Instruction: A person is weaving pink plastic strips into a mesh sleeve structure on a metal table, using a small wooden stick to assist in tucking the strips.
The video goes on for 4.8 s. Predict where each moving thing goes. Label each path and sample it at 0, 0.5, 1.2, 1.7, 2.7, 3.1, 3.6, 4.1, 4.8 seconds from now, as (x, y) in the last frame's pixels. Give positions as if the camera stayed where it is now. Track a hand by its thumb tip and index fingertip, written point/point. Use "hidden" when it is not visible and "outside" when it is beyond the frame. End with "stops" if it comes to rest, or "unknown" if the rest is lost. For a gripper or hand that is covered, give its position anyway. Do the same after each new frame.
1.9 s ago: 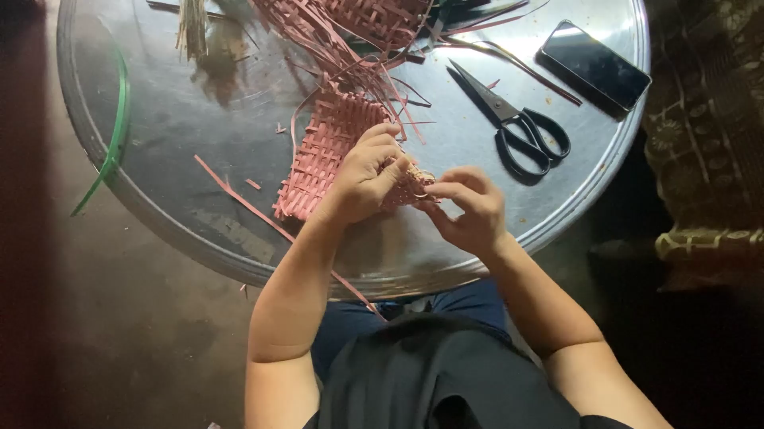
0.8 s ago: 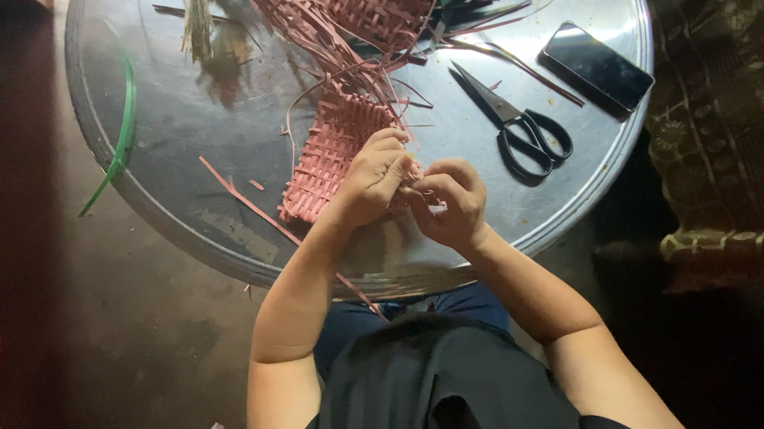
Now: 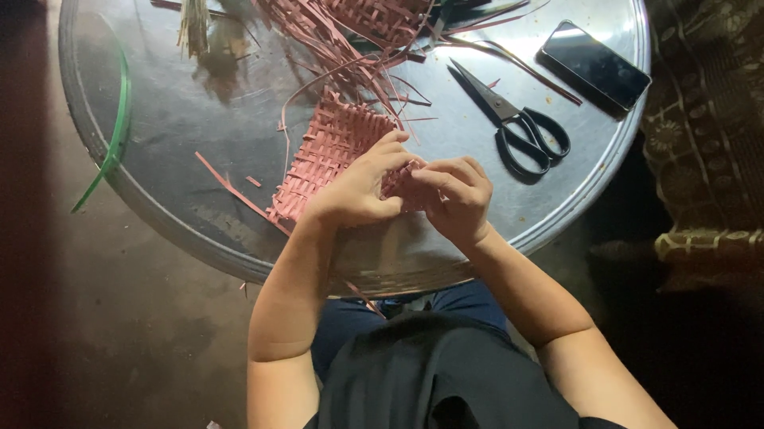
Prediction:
bundle of thin bamboo strips: (193, 24) (193, 24) (193, 24) (193, 24) (193, 24) (193, 24) (193, 24) (193, 28) (241, 35)
left hand: (401, 206)/(424, 171) (407, 190)/(418, 181) (398, 196)/(419, 179) (423, 214)/(420, 189) (415, 203)/(414, 177) (415, 229)/(418, 170) (192, 55)/(197, 62) (165, 42)/(168, 69) (250, 69)/(234, 81)
right hand: (419, 172)/(410, 175) (406, 175)/(417, 190) (400, 214)/(386, 173) (448, 39)/(448, 44) (447, 25)/outside (425, 51)/(429, 36) (431, 85)/(434, 77) (451, 74)/(455, 67) (431, 81)/(433, 76)

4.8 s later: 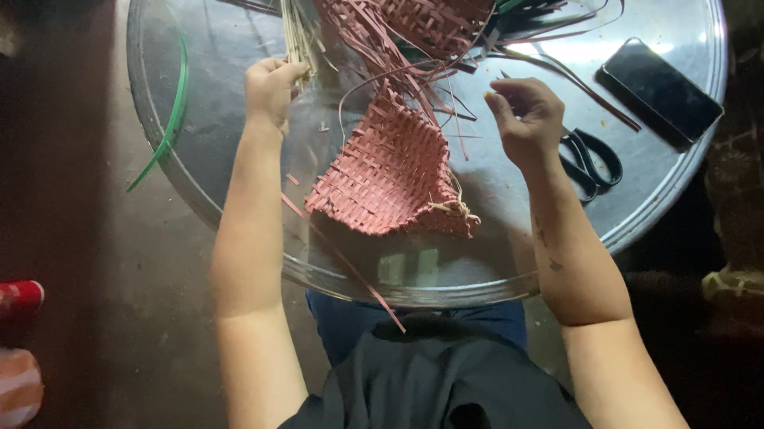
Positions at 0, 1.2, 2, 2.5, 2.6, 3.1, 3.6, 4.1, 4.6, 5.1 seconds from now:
bundle of thin bamboo strips: (301, 33) (303, 69) (300, 63) (308, 66) (308, 65) (336, 66) (285, 52) (309, 66) (315, 78) (315, 78)
single thin bamboo stick: hidden hidden hidden (321, 81) (326, 88) (401, 88) (251, 228) (621, 126) (700, 210) (646, 146)
pink woven piece with loose strip ends: (432, 24) (432, 24) (432, 24) (432, 24) (432, 24) (451, 37) (497, 43) (494, 53) stops
left hand: (305, 67)/(290, 78) (296, 91)/(323, 94) (319, 90)/(334, 72) (327, 91)/(333, 86) (324, 89)/(336, 86) (341, 93)/(347, 94) (303, 86)/(318, 82) (333, 97)/(322, 100) (469, 230)/(452, 207) (491, 226)/(495, 231)
right hand: (488, 94)/(491, 88) (337, 110)/(342, 115) (331, 100)/(337, 92) (353, 129)/(359, 134) (363, 133)/(368, 135) (474, 178)/(470, 183) (461, 266)/(463, 270) (560, 236)/(564, 224) (543, 262)/(549, 249) (567, 235)/(575, 198)

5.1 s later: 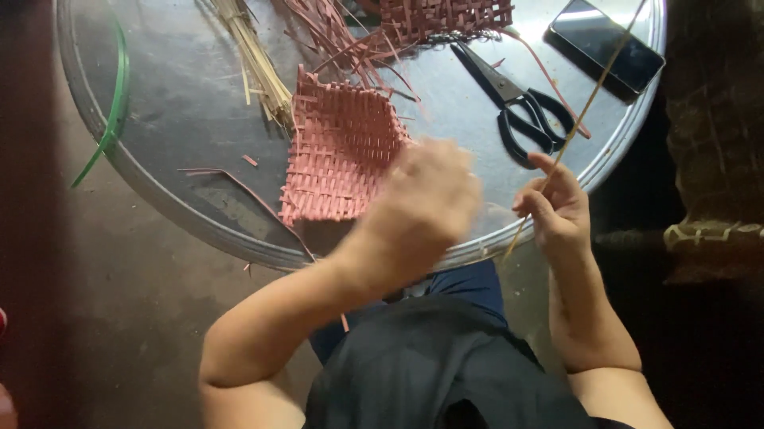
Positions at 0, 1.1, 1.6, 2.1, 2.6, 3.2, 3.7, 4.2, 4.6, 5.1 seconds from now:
pink woven mesh sleeve: (346, 150) (385, 104) (389, 101) (394, 104) (399, 100) (404, 111) (381, 105) (353, 89) (363, 87) (366, 87)
single thin bamboo stick: (591, 95) hidden (479, 249) (477, 248) (482, 248) (480, 255) (508, 220) (535, 185) (454, 153) (474, 180)
left hand: (446, 184)/(450, 188) (402, 140)/(415, 156) (420, 126)/(425, 125) (424, 127)/(426, 123) (427, 128)/(427, 124) (420, 136)/(427, 134) (413, 127)/(413, 122) (388, 112)/(385, 112) (395, 102)/(394, 95) (399, 113)/(409, 106)
right hand: (525, 193)/(530, 156) (463, 203)/(450, 204) (452, 185)/(450, 185) (457, 175)/(458, 181) (464, 174)/(462, 179) (459, 177)/(454, 181) (585, 223)/(577, 213) (567, 244)/(555, 223) (483, 178)/(478, 169) (455, 91)/(446, 95)

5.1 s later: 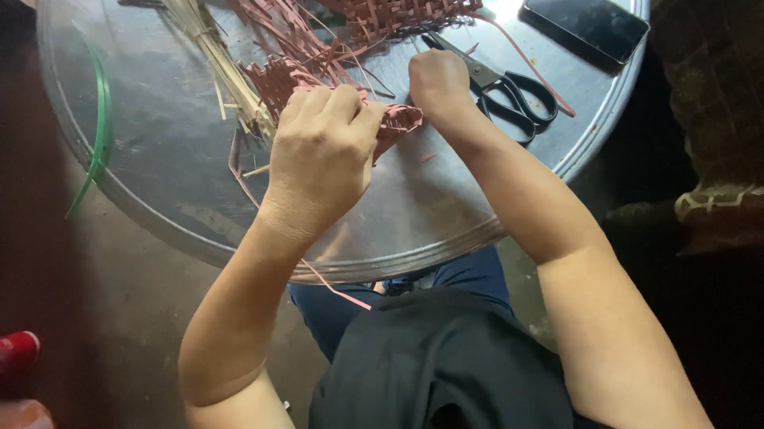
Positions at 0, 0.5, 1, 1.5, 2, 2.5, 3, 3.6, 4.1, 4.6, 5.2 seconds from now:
pink woven mesh sleeve: (328, 95) (315, 96) (312, 116) (315, 125) (348, 105) (325, 124) (327, 128) (342, 137) (346, 139) (349, 134) (355, 132)
single thin bamboo stick: (454, 176) (480, 209) (482, 261) (492, 262) (481, 282) (456, 281) (436, 254) (404, 210) (401, 211) (375, 172) (378, 171)
left hand: (361, 120)/(370, 112) (356, 119)/(360, 114) (378, 133)/(375, 130) (387, 135)/(382, 143) (406, 166)/(412, 158) (381, 201)/(388, 188) (377, 189)/(371, 161) (349, 165)/(327, 129) (349, 168)/(328, 130) (360, 166)/(336, 132) (366, 165)/(340, 132)
right hand: (435, 83)/(427, 88) (449, 144)/(448, 142) (429, 198)/(420, 194) (439, 200)/(427, 194) (430, 197)/(419, 186) (406, 200)/(401, 196) (400, 189)/(395, 186) (373, 180)/(366, 163) (378, 182)/(367, 167) (380, 179)/(381, 191) (383, 179)/(399, 201)

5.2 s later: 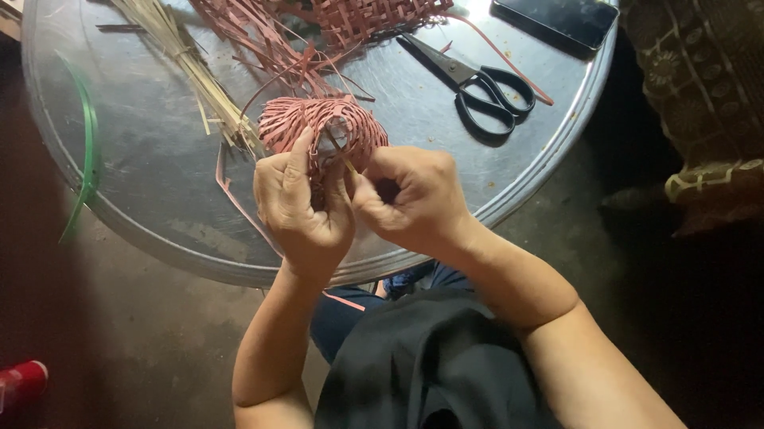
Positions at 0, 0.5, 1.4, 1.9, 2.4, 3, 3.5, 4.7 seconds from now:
pink woven mesh sleeve: (322, 129) (325, 127) (315, 114) (306, 133) (296, 117) (289, 125) (294, 126) (313, 112)
single thin bamboo stick: (351, 167) (350, 163) (443, 260) (431, 249) (416, 215) (428, 241) (439, 266) (376, 177)
left hand: (337, 162)/(308, 131) (340, 164)/(311, 133) (354, 181)/(354, 157) (372, 194)/(381, 173) (355, 184)/(362, 160) (369, 203)/(379, 190) (376, 205)/(380, 196) (347, 187)/(360, 171)
right hand: (355, 174)/(373, 195) (354, 173)/(374, 194) (383, 175)/(382, 178) (395, 172)/(396, 184) (399, 194)/(398, 190) (387, 177)/(390, 192) (389, 191)/(393, 205) (372, 189)/(374, 186)

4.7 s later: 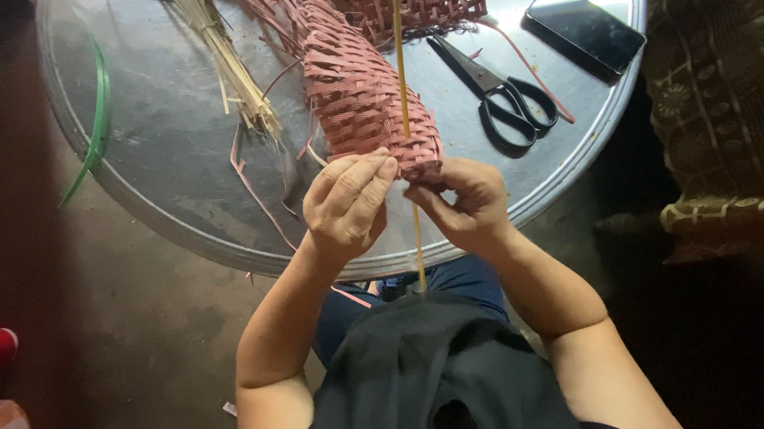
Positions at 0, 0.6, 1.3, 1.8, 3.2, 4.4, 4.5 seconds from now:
pink woven mesh sleeve: (364, 101) (381, 108) (372, 106) (383, 110) (366, 66) (335, 80) (333, 82)
single thin bamboo stick: (412, 173) (429, 147) (423, 228) (422, 234) (447, 170) (426, 165) (425, 165)
long pink plastic strip: (276, 226) (276, 226) (276, 226) (276, 226) (276, 226) (264, 238) (264, 238)
left hand: (387, 178)/(402, 164) (401, 188)/(414, 176) (420, 191)/(419, 166) (420, 192)/(429, 181) (383, 208)/(374, 195) (248, 221)/(232, 248) (260, 220)/(239, 248)
right hand: (407, 184)/(409, 181) (419, 100)/(430, 98) (424, 203)/(424, 201) (431, 276)/(420, 273) (473, 93)/(480, 109) (435, 93)/(437, 100) (435, 93)/(439, 100)

